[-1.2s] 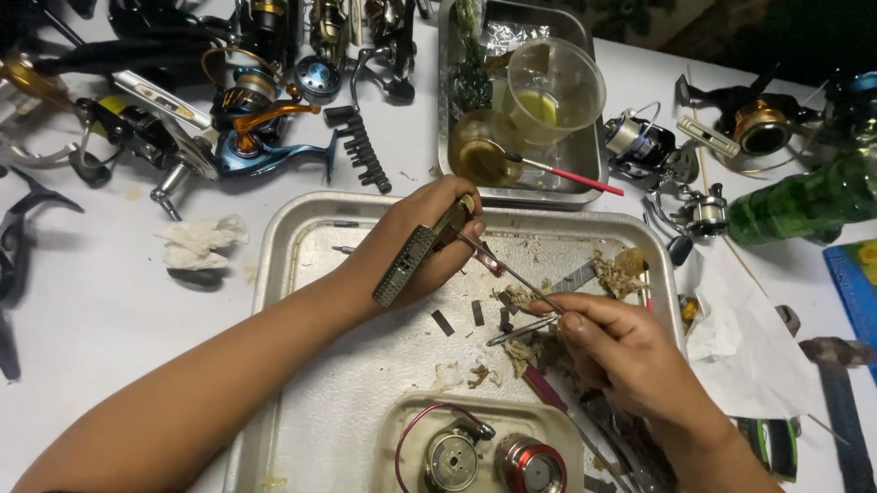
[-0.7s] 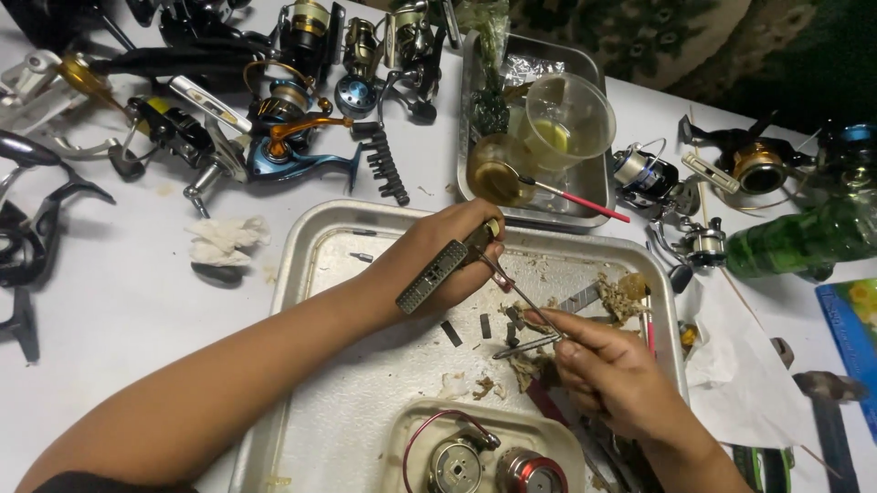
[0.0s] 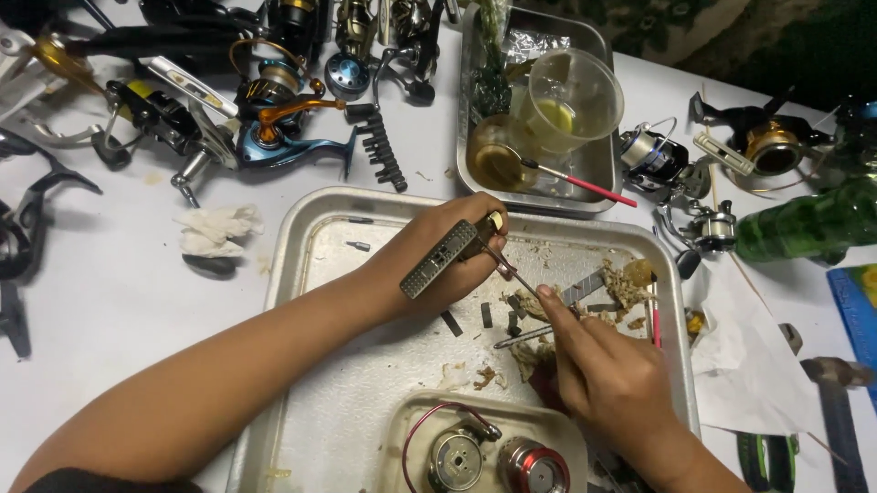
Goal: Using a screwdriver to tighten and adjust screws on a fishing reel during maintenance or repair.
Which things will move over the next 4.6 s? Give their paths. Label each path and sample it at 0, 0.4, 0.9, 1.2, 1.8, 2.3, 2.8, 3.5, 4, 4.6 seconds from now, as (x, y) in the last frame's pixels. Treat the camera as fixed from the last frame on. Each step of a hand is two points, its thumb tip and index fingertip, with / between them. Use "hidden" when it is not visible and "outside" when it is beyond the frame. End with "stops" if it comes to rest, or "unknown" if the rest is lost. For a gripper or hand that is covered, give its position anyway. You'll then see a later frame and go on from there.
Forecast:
dark fishing reel body with ribbed foot: (462, 245) (464, 252) (461, 259) (460, 243) (444, 241) (444, 248) (435, 233) (439, 239) (446, 238) (448, 242)
long thin screwdriver with red handle: (536, 294) (532, 293) (534, 305) (535, 308) (541, 305) (549, 300) (537, 288) (546, 287) (553, 282) (554, 283)
left hand: (494, 248)/(500, 244) (495, 245)/(499, 237) (495, 248)/(501, 233) (495, 237)/(498, 227) (494, 236)/(494, 223) (499, 238)/(494, 222) (490, 229)/(484, 216) (493, 228)/(488, 214) (500, 231)/(489, 220) (501, 236)/(491, 223)
right hand: (564, 337)/(543, 297) (571, 334)/(538, 293) (557, 334)/(528, 300) (560, 333)/(525, 315) (570, 330)/(543, 309) (580, 323)/(550, 296) (571, 327)/(552, 296) (581, 315)/(573, 303) (587, 314)/(596, 296) (595, 317)/(607, 305)

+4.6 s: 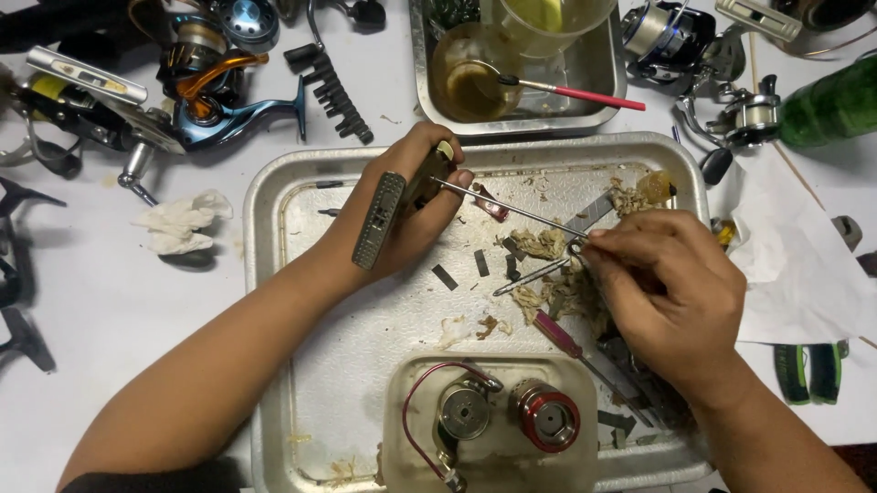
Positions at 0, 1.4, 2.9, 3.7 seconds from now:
dark fishing reel body with ribbed foot: (408, 193) (422, 195) (399, 257) (366, 227)
long thin screwdriver with red handle: (539, 219) (541, 224) (561, 234) (576, 238)
left hand: (467, 177)/(456, 162) (469, 187)/(460, 167) (373, 217)/(394, 200) (385, 210)/(389, 181)
right hand: (589, 250)/(601, 236) (582, 243)/(574, 228) (597, 246)/(587, 239) (611, 261)/(599, 243)

